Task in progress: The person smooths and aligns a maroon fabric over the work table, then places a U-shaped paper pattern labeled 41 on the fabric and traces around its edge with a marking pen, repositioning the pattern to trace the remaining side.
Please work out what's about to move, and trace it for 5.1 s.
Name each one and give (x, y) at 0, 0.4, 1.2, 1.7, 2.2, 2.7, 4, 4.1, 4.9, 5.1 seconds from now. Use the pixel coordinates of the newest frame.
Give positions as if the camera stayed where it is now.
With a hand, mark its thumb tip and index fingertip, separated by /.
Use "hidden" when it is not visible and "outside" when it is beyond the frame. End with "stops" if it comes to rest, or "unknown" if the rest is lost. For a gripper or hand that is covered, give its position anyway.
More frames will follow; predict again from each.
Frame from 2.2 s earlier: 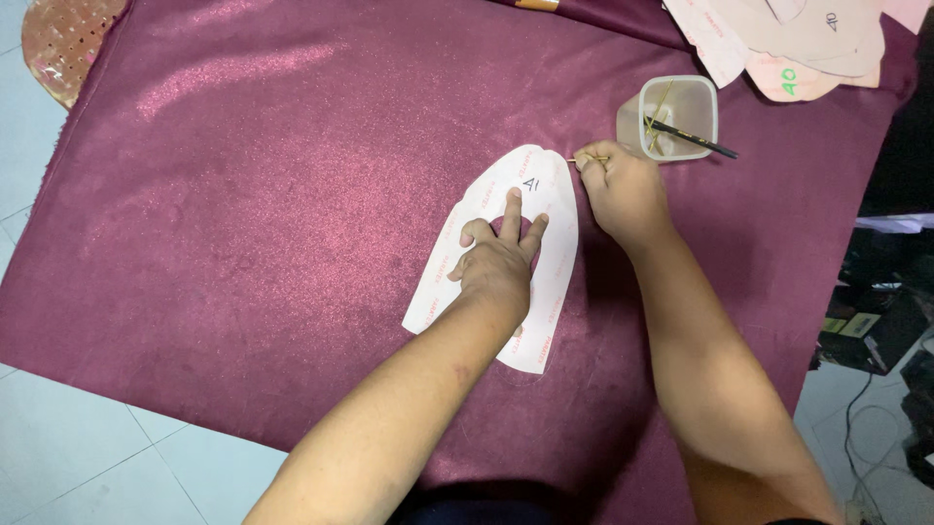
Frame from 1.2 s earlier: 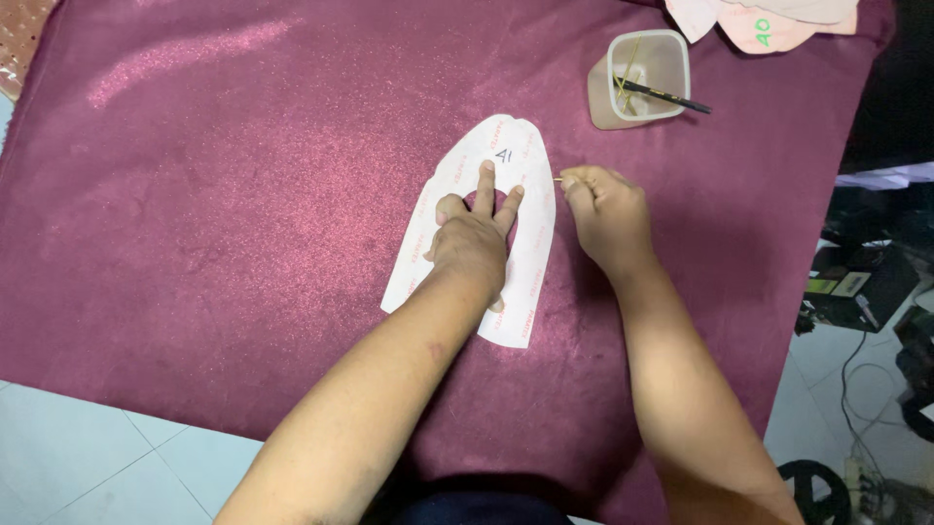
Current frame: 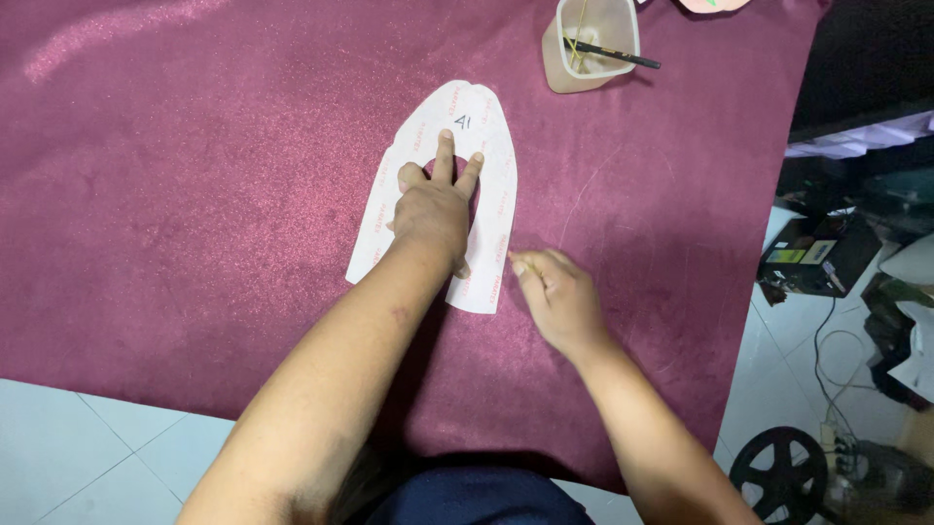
thin gold marking pen: (527, 265) (526, 288) (522, 315) (515, 314) (496, 309) (480, 299) (525, 190) (524, 197) (531, 175) (504, 153)
left hand: (451, 278)/(479, 154) (455, 281)/(460, 159) (461, 278)/(447, 167) (462, 274)/(438, 172) (462, 279)/(431, 182) (460, 275)/(439, 193) (415, 225)/(422, 201) (411, 228)/(421, 200) (417, 221)/(429, 193) (421, 212)/(425, 186)
right hand: (521, 269)/(516, 263) (520, 288)/(514, 281) (519, 316)/(514, 309) (508, 317)/(502, 310) (488, 311)/(482, 304) (480, 300)/(475, 293) (520, 189)/(522, 184) (523, 191)/(524, 188) (530, 170)/(528, 173) (505, 146)/(501, 150)

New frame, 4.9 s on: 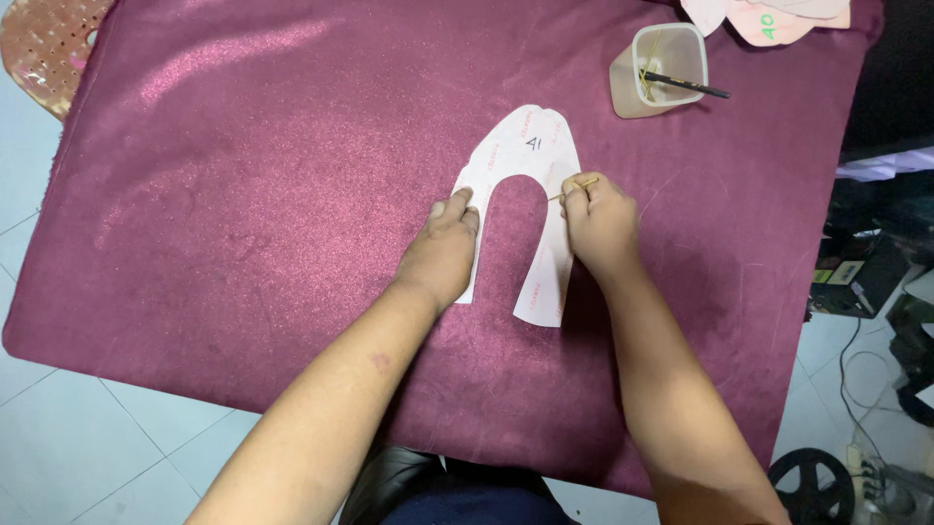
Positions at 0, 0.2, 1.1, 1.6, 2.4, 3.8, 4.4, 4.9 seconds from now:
thin gold marking pen: (572, 190) (547, 169) (515, 179) (511, 204) (502, 287) (509, 300) (479, 302) (484, 298)
left hand: (463, 232)/(472, 206) (468, 223)/(469, 198) (463, 235)/(477, 205) (457, 242)/(478, 208) (463, 278)/(486, 210) (472, 275)/(489, 215) (460, 273)/(492, 217) (463, 275)/(493, 216)
right hand: (572, 185)/(569, 187) (549, 162)/(543, 166) (516, 175)/(510, 178) (507, 206)/(506, 201) (503, 290)/(497, 284) (509, 303)/(507, 296) (476, 305)/(474, 297) (477, 301)/(477, 293)

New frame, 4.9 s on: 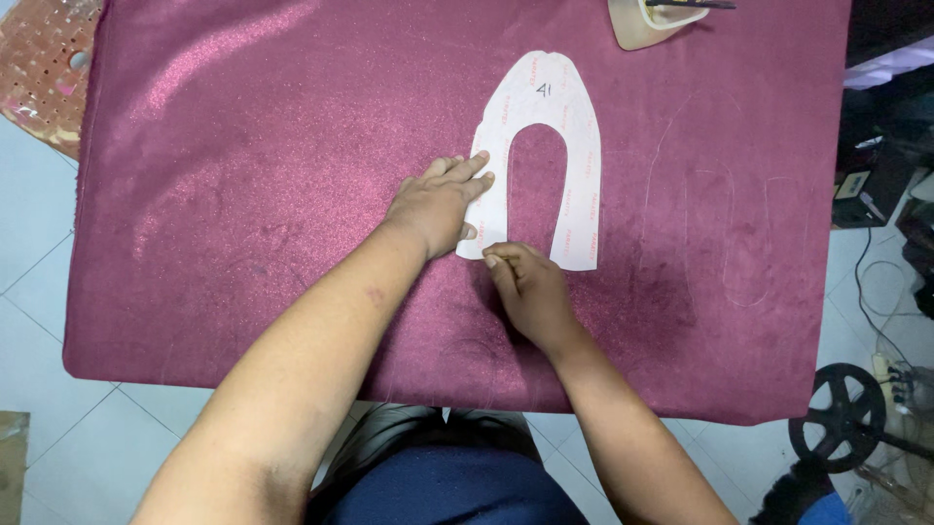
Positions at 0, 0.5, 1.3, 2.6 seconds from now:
thin gold marking pen: (496, 257) (487, 259) (513, 258) (561, 214)
left hand: (472, 238)/(492, 175) (472, 239)/(491, 176) (471, 236)/(493, 176) (369, 303)/(350, 248)
right hand: (490, 260)/(488, 253) (480, 261)/(475, 254) (511, 260)/(508, 255) (530, 224)/(544, 206)

